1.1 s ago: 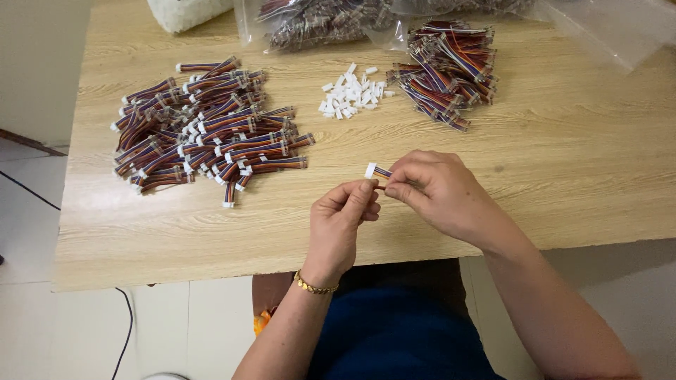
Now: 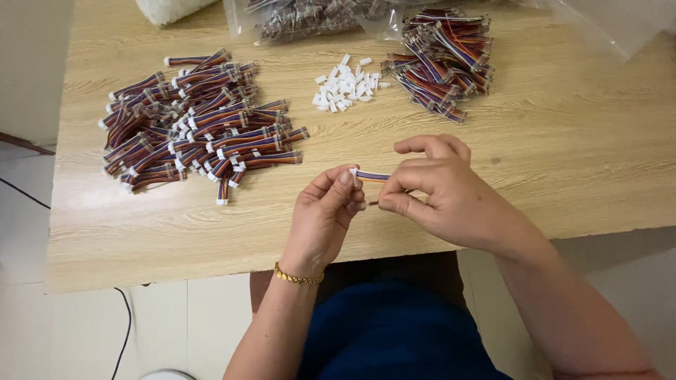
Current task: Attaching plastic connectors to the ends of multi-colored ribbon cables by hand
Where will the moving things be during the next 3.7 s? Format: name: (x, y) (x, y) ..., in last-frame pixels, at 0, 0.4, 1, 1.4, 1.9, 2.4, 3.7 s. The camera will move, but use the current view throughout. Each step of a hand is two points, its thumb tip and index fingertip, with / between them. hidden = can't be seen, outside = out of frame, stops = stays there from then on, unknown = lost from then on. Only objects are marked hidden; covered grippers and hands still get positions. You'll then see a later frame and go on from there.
multi-colored ribbon cable with white connector: (371, 176) (376, 182) (379, 187) (380, 187) (380, 187) (380, 188) (372, 188)
left hand: (347, 174)/(356, 169) (356, 184)/(366, 169) (361, 189)/(370, 176) (361, 187)/(372, 176) (363, 186)/(372, 174) (365, 187)/(371, 176) (358, 191)/(365, 178)

